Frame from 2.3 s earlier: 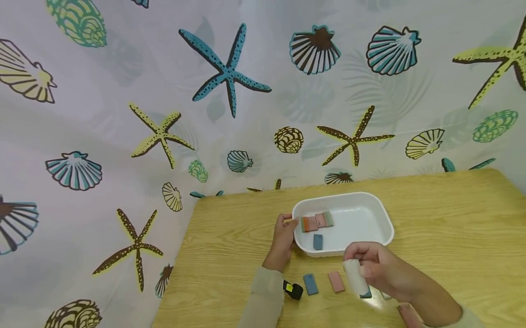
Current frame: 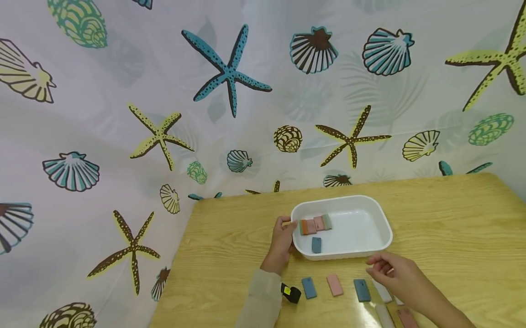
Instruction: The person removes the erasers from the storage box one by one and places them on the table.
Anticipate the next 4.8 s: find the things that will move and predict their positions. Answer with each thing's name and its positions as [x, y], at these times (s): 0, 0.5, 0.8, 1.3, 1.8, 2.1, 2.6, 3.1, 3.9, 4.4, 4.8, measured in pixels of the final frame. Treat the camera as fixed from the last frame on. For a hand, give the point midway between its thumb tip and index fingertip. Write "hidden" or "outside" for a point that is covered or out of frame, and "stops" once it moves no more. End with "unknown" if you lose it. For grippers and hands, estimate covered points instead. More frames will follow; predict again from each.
gray-green and beige eraser: [326, 222] [326, 222] [326, 222] [326, 222] [326, 221] [325, 221] [326, 220] [328, 219] [328, 218] [340, 219] [354, 225]
right hand: [361, 263] [340, 230] [334, 224] [329, 220] [325, 219] [324, 220] [324, 219] [325, 217] [326, 213] [338, 214] [349, 218]

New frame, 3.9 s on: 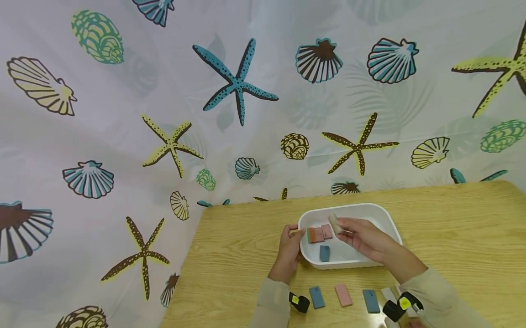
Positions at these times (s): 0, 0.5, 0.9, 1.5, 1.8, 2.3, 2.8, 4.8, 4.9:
gray-green and beige eraser: [335, 224] [346, 225] [360, 230] [370, 243] [369, 250] [356, 261] [359, 274] [370, 324] outside
right hand: [333, 220] [345, 219] [355, 224] [364, 234] [364, 241] [355, 251] [354, 267] [358, 306] [354, 284]

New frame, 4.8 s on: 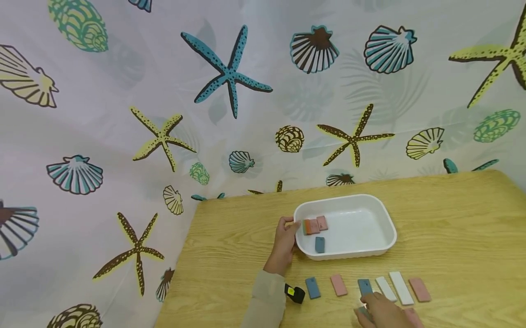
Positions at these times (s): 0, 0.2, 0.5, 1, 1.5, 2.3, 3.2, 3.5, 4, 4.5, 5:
pink eraser: [322, 222] [322, 222] [322, 222] [322, 222] [321, 223] [319, 222] [322, 221] [320, 222] [320, 221] [344, 220] [373, 239]
right hand: [353, 297] [349, 276] [341, 239] [327, 225] [324, 222] [319, 219] [321, 218] [318, 217] [320, 216] [339, 215] [363, 230]

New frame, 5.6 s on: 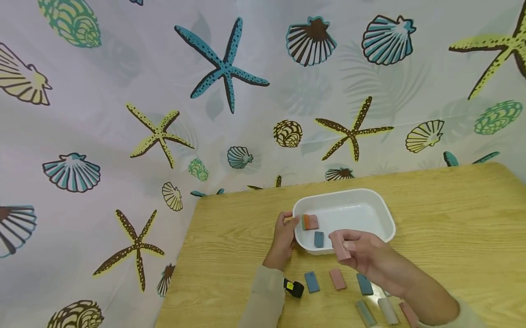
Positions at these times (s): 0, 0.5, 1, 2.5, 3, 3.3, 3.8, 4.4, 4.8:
pink eraser: [339, 246] [332, 275] [330, 292] [327, 316] stops
blue eraser: [319, 239] [319, 239] [319, 239] [319, 239] [319, 239] [319, 240] [317, 239] [313, 235] [311, 223]
right hand: [340, 242] [327, 266] [326, 285] [321, 269] [324, 230] [320, 233] [316, 234] [312, 232] [309, 219]

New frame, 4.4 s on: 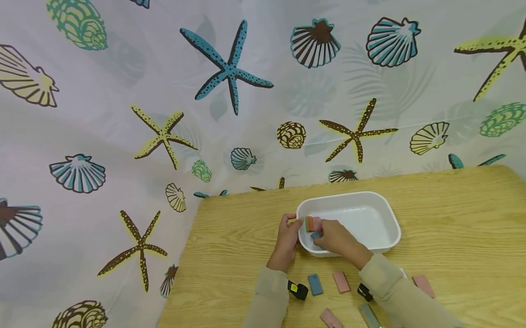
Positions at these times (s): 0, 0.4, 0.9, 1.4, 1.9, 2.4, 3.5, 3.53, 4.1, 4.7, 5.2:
blue eraser: [316, 237] [314, 224] [327, 213] [353, 214] [372, 232] [371, 256] [423, 277] [425, 278] [441, 312] [439, 314] [439, 321]
right hand: [315, 234] [313, 220] [325, 208] [348, 209] [366, 224] [364, 248] [413, 274] [414, 276] [428, 307] [430, 309] [417, 269]

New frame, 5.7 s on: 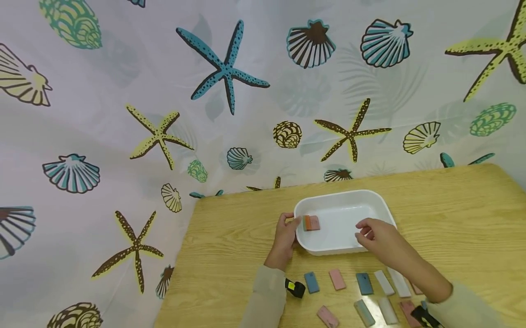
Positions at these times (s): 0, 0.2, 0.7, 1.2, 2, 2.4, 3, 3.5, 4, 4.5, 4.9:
dusty pink eraser: [315, 222] [315, 222] [315, 222] [314, 223] [312, 222] [311, 221] [316, 219] [326, 196] [364, 180] [413, 180] [380, 204]
right hand: [352, 229] [337, 228] [320, 222] [315, 218] [311, 219] [312, 220] [315, 218] [325, 193] [361, 177] [405, 177] [379, 204]

